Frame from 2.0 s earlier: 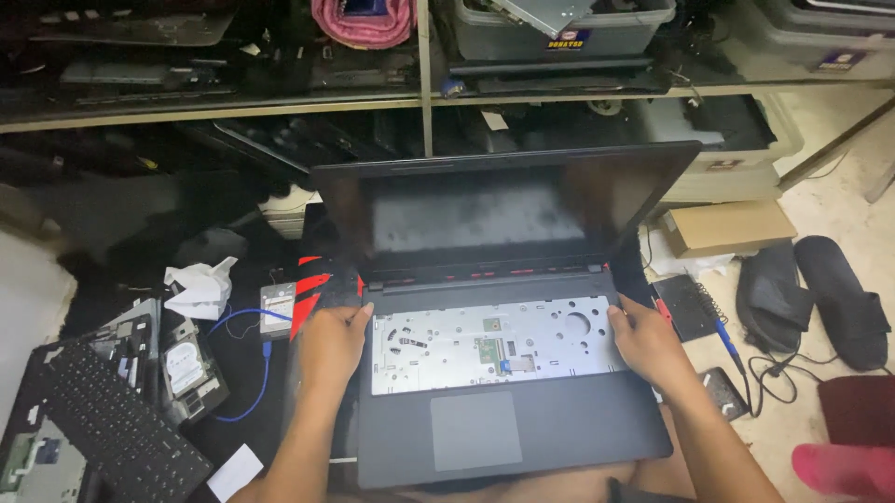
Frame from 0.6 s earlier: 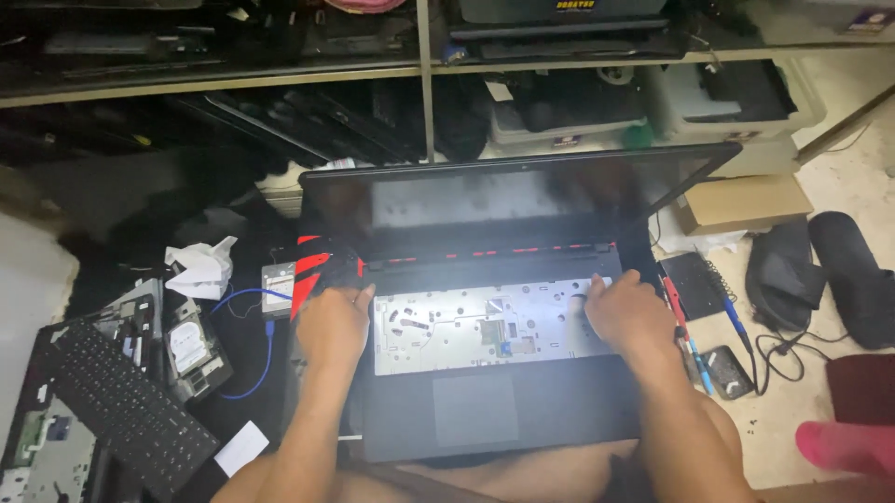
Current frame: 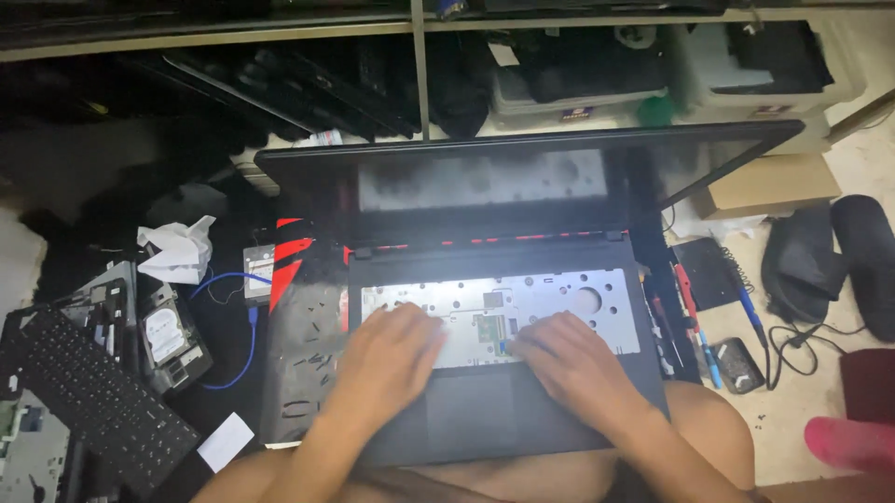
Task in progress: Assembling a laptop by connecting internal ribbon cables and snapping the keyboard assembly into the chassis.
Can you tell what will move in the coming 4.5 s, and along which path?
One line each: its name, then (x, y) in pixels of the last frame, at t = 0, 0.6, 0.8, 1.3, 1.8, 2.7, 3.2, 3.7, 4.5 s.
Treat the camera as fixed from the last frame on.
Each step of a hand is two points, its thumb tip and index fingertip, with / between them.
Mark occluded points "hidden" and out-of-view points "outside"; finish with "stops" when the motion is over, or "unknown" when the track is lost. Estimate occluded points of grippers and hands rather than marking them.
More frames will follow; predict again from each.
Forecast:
left hand: (439, 335)/(435, 326) (475, 350)/(500, 345) (475, 349)/(505, 348) (481, 352)/(503, 350) (480, 351)/(501, 349) (477, 359)/(495, 354) stops
right hand: (529, 348)/(511, 345) (527, 346)/(522, 340) (530, 343)/(524, 341) (562, 345)/(517, 346) (533, 342)/(513, 345) (528, 369)/(519, 352) (517, 350)/(515, 346) (518, 359)/(513, 349) (525, 390)/(525, 392)

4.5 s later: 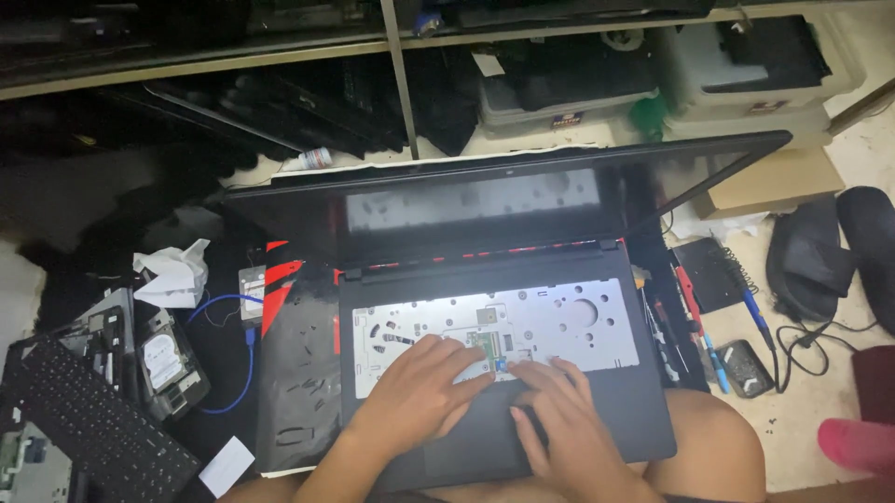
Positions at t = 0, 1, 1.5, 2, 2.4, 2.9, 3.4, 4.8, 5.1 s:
left hand: (471, 385)/(488, 377) (476, 380)/(491, 365) (475, 383)/(489, 367) (469, 385)/(494, 368) (471, 386)/(497, 368) (465, 390)/(493, 372) (468, 389)/(489, 375) (338, 327)/(332, 326) (340, 326)/(332, 325)
right hand: (519, 409)/(519, 411) (520, 406)/(518, 410) (528, 404)/(524, 408) (530, 402)/(536, 422) (532, 403)/(535, 420) (530, 404)/(528, 416) (529, 411)/(513, 393) (683, 325)/(653, 334) (681, 325)/(654, 334)

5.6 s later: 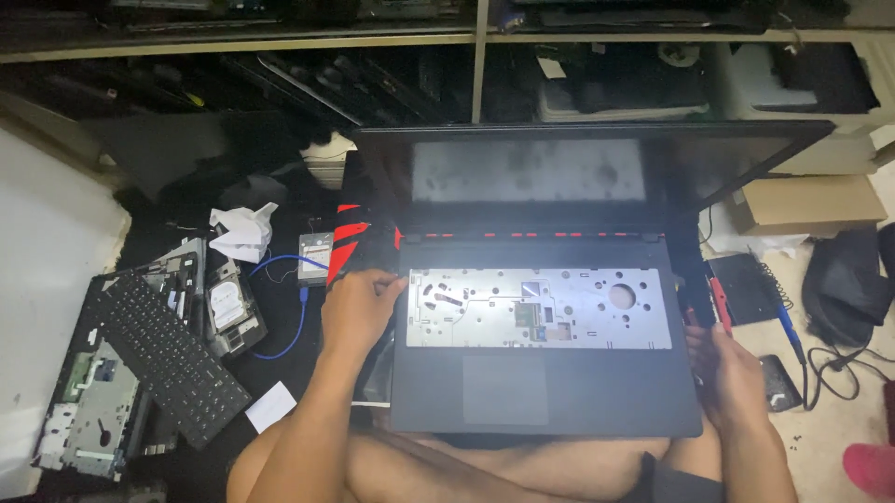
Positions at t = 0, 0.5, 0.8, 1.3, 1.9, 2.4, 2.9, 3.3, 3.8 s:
black laptop keyboard: (172, 361) (172, 361) (172, 361) (172, 361) (167, 351) (108, 358) (377, 360) (596, 369) (596, 369)
left hand: (403, 281)/(398, 283) (404, 280)/(398, 283) (402, 278)/(397, 284) (131, 305)/(119, 319) (183, 362)/(121, 390) (75, 372)/(66, 392) (291, 451)/(299, 416) (515, 445)/(529, 432) (506, 438)/(542, 433)
right hand: (715, 325)/(686, 333) (713, 323)/(686, 333) (715, 323)/(687, 333) (711, 323)/(692, 330) (697, 326)/(702, 322) (718, 322)/(688, 329) (801, 364)/(782, 355) (669, 464)/(674, 422) (665, 432)/(654, 390)

